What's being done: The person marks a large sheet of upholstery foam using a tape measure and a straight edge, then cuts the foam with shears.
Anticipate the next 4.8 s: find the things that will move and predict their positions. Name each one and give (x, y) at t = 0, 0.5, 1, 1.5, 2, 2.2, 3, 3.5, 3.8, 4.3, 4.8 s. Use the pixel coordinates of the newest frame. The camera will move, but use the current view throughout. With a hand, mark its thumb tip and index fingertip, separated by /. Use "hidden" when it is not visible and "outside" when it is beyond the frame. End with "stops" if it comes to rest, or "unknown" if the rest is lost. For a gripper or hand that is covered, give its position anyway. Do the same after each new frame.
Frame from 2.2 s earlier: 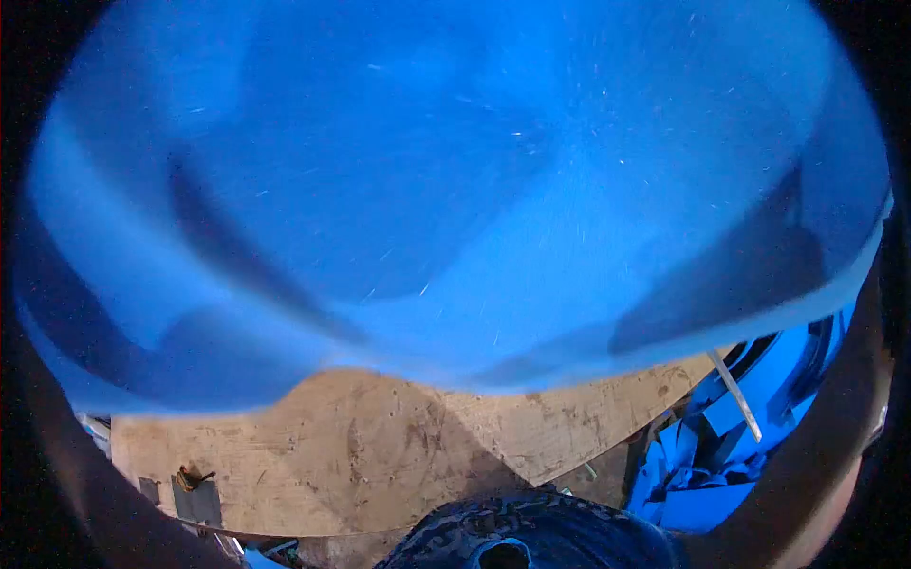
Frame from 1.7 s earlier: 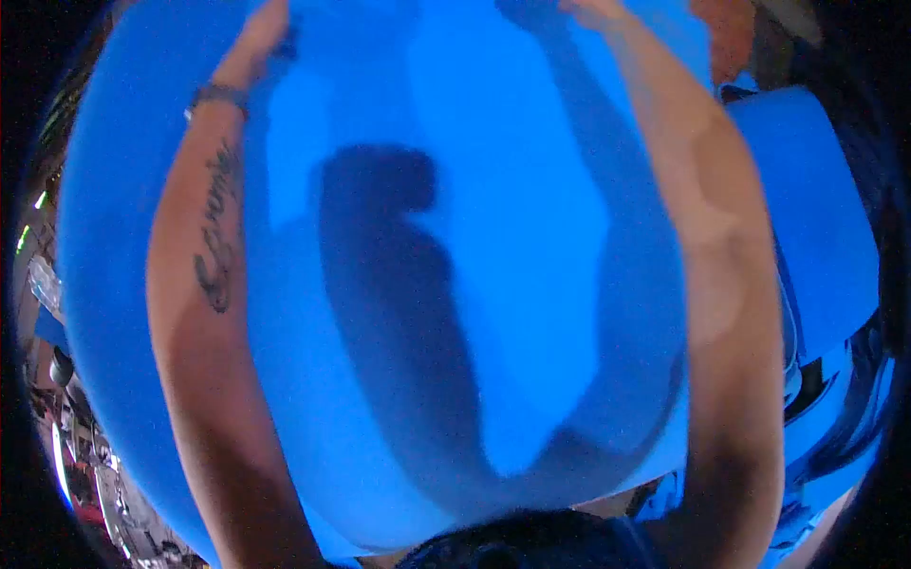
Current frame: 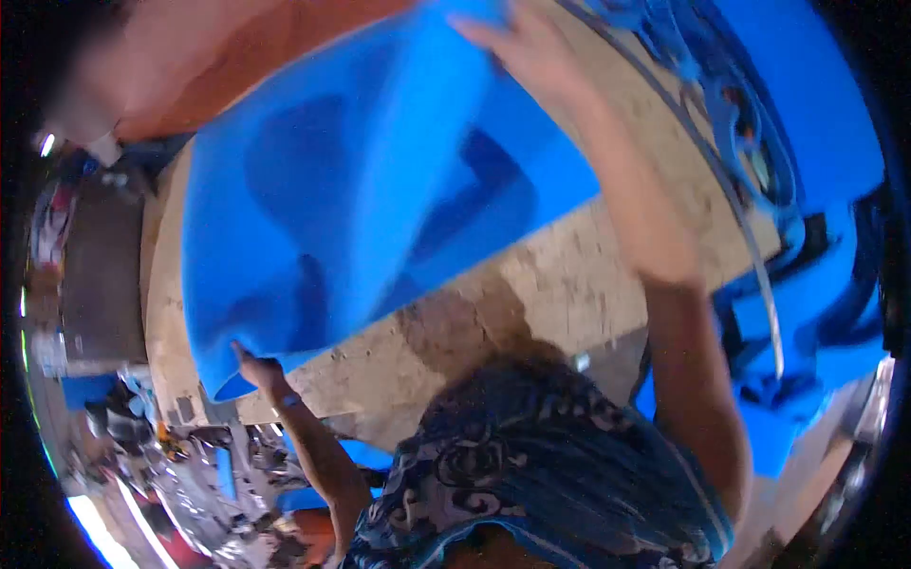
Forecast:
large blue foam sheet: (363, 192) (366, 183) (338, 189) (371, 178) (375, 185) (374, 181) (373, 242) (372, 239) (357, 243) stops
left hand: (238, 347)/(246, 341) (266, 355)/(273, 340) (295, 355)/(288, 350) (292, 342)/(302, 339) (302, 329)/(302, 340) (299, 331)/(302, 336) (276, 389)/(287, 386) (460, 430)/(460, 419) (484, 409)/(480, 403) (447, 401)/(458, 405) (452, 408)/(458, 410)
right hand: (467, 31)/(467, 0) (520, 24)/outside (514, 16)/(508, 4) (579, 157)/(579, 161) (592, 175)/(596, 166) (585, 180)/(591, 162) (551, 385)/(547, 352) (558, 248)/(547, 252) (513, 171)/(509, 152) (494, 165)/(497, 165) (496, 181)/(498, 178)

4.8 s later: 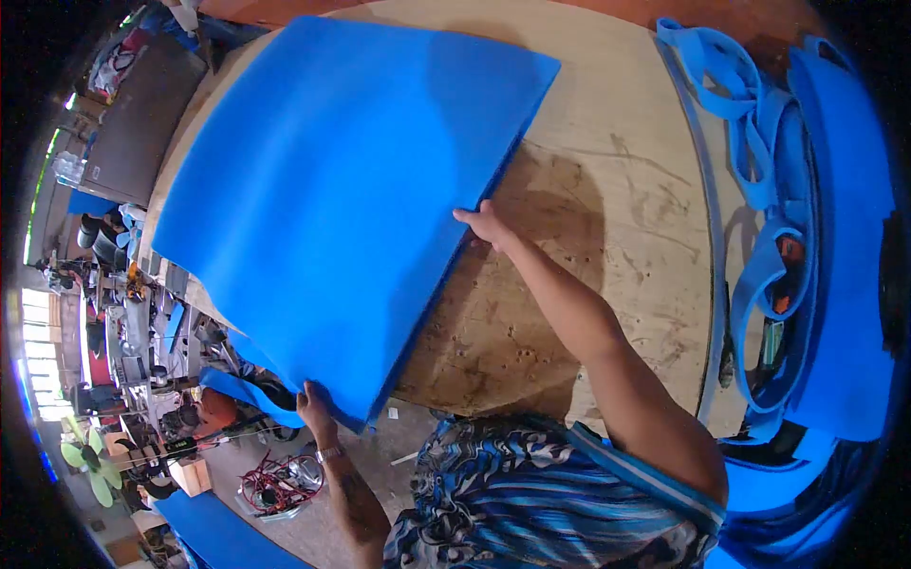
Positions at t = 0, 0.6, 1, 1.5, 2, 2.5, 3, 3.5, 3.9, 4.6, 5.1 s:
large blue foam sheet: (349, 192) (394, 233) (395, 228) (361, 204) (409, 192) (419, 178) (381, 179) stops
left hand: (309, 383)/(316, 388) (325, 397)/(338, 401) (328, 397)/(340, 398) (352, 416)/(335, 394) (442, 383)/(443, 383) (408, 381)/(415, 386) (381, 390)/(390, 399) (172, 304)/(175, 305) (205, 265)/(201, 259) (310, 365)/(319, 358) (414, 458)/(423, 446)
right hand: (454, 211)/(466, 207) (467, 203)/(472, 206) (469, 204)/(478, 203) (463, 189)/(478, 199) (542, 136)/(545, 136) (526, 220)/(542, 197) (382, 353)/(369, 318) (363, 372)/(360, 331) (378, 451)/(408, 449) (618, 444)/(632, 438) (720, 364)/(731, 358)

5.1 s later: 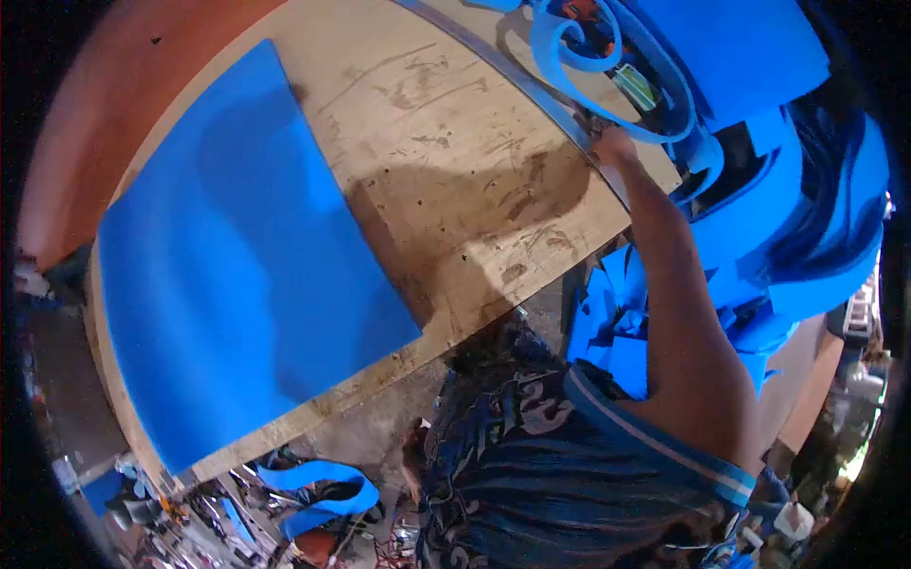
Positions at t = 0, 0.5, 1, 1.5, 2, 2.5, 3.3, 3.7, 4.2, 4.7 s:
black and orange tape measure: hidden (505, 437) (529, 465) (470, 417) (425, 428) (428, 399) (438, 400) (430, 388) stops
long knife with dark handle: (584, 119) (475, 398) (464, 472) (409, 422) (286, 238) (288, 240) (286, 235) (288, 243) (317, 198) (362, 189)
left hand: (404, 440)/(407, 424) (493, 433)/(488, 419) (509, 459)/(511, 452) (485, 404)/(471, 400) (424, 406)/(422, 397) (416, 372)/(405, 368) (432, 377)/(413, 365) (406, 361)/(398, 355) stops
right hand: (592, 138)/(599, 126) (499, 411)/(489, 405) (514, 444)/(491, 439) (482, 399)/(454, 399) (354, 264)/(338, 256) (333, 250)/(318, 241) (335, 248)/(322, 242) (332, 256)/(324, 245) (354, 207)/(353, 196) (400, 178)/(393, 169)

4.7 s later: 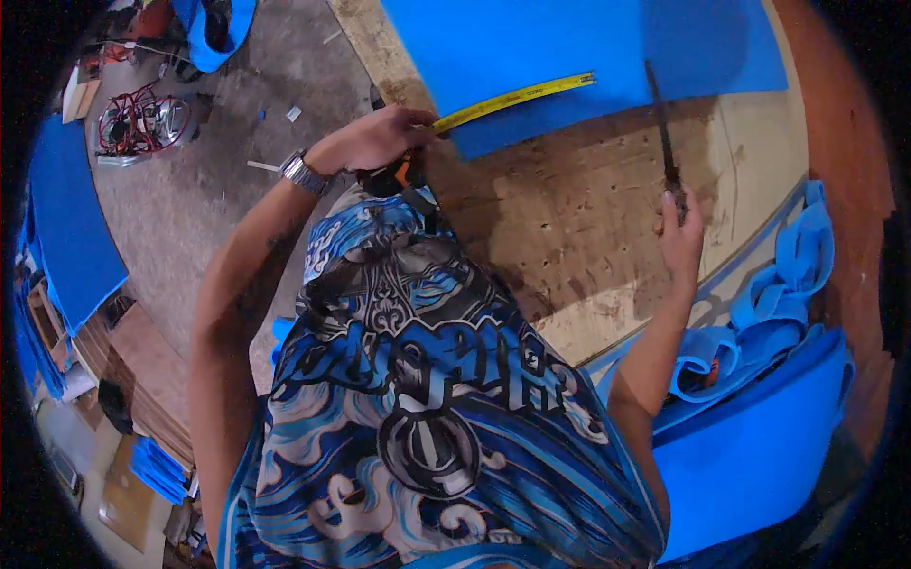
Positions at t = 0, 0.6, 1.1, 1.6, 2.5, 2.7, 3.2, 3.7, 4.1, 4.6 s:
black and orange tape measure: (389, 175) (389, 176) (391, 175) (389, 174) (529, 96) (541, 109) (548, 113) (553, 112) (552, 113) (607, 88)
long knife with dark handle: (668, 149) (659, 143) (652, 145) (652, 141) (705, 166) (700, 170) (707, 169) (729, 126) (730, 117) (771, 131)
left hand: (428, 140)/(434, 125) (433, 138)/(438, 131) (436, 135)/(441, 129) (432, 140)/(438, 130) (575, 63)/(552, 65) (579, 75)/(559, 76) (582, 75)/(561, 78) (591, 73)/(560, 81) (586, 70)/(560, 75) (647, 62)/(622, 59)
right hand: (663, 196)/(668, 185) (679, 193)/(687, 175) (675, 195)/(682, 169) (681, 186)/(682, 162) (689, 198)/(697, 195) (686, 198)/(695, 196) (687, 195)/(697, 197) (736, 166)/(742, 155) (747, 155)/(749, 136) (759, 149)/(759, 149)

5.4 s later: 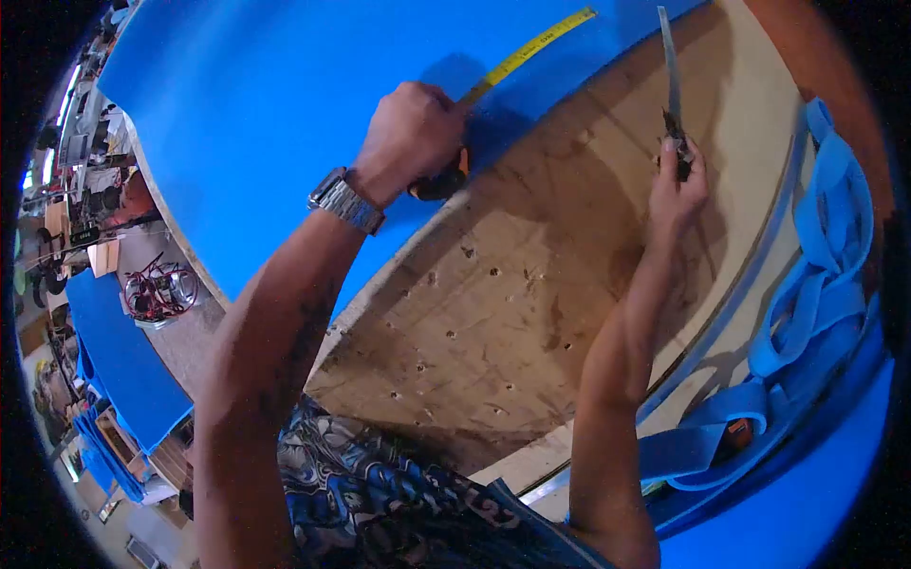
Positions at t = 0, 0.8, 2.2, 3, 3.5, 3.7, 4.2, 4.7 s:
black and orange tape measure: (441, 176) (442, 174) (574, 63) (561, 58) (555, 59) (558, 62) stops
long knife with dark handle: (672, 97) (705, 72) (739, 79) (736, 78) (746, 85) (767, 95) (734, 26) (731, 19)
left hand: (472, 108)/(449, 122) (460, 110)/(437, 124) (602, 23)/(575, 26) (588, 23)/(568, 19) (572, 24)/(557, 21) (569, 27)/(554, 22) (580, 27)/(555, 23) (582, 30)/(558, 26)
right hand: (668, 142)/(675, 136) (720, 117)/(726, 101) (736, 110)/(742, 106) (734, 110)/(740, 106) (737, 111)/(743, 111) (750, 115)/(755, 113) (769, 64)/(762, 46) (768, 53)/(759, 40)

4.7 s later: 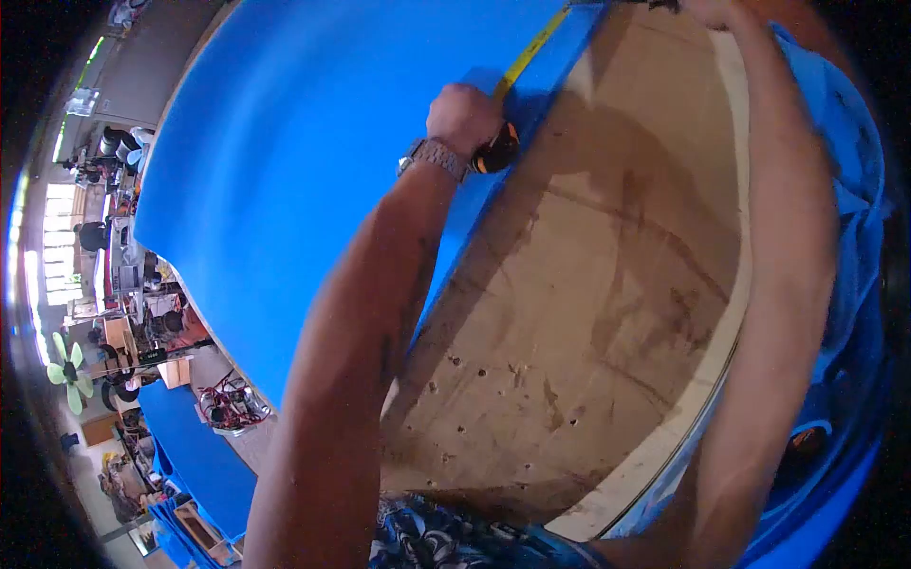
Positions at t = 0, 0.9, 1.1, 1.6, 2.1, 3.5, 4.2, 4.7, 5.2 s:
black and orange tape measure: (495, 148) (290, 435) (262, 460) (213, 399) (181, 337) (190, 330) (193, 321) stops
long knife with dark handle: (626, 3) (671, 314) (578, 315) (528, 321) (196, 311) (238, 103) (201, 166) (198, 198) (188, 215)
left hand: (496, 110)/(478, 114) (280, 391)/(289, 396) (252, 434)/(256, 434) (202, 375)/(207, 375) (175, 314)/(182, 318) (187, 304)/(194, 307) (190, 299)/(197, 295) stops
right hand: (678, 15)/(665, 6) (615, 358)/(615, 333) (555, 389)/(578, 367) (530, 385)/(550, 369) (197, 319)/(208, 309) (242, 127)/(257, 123) (209, 193)/(218, 197) (199, 221)/(206, 207) (186, 223)/(189, 209)

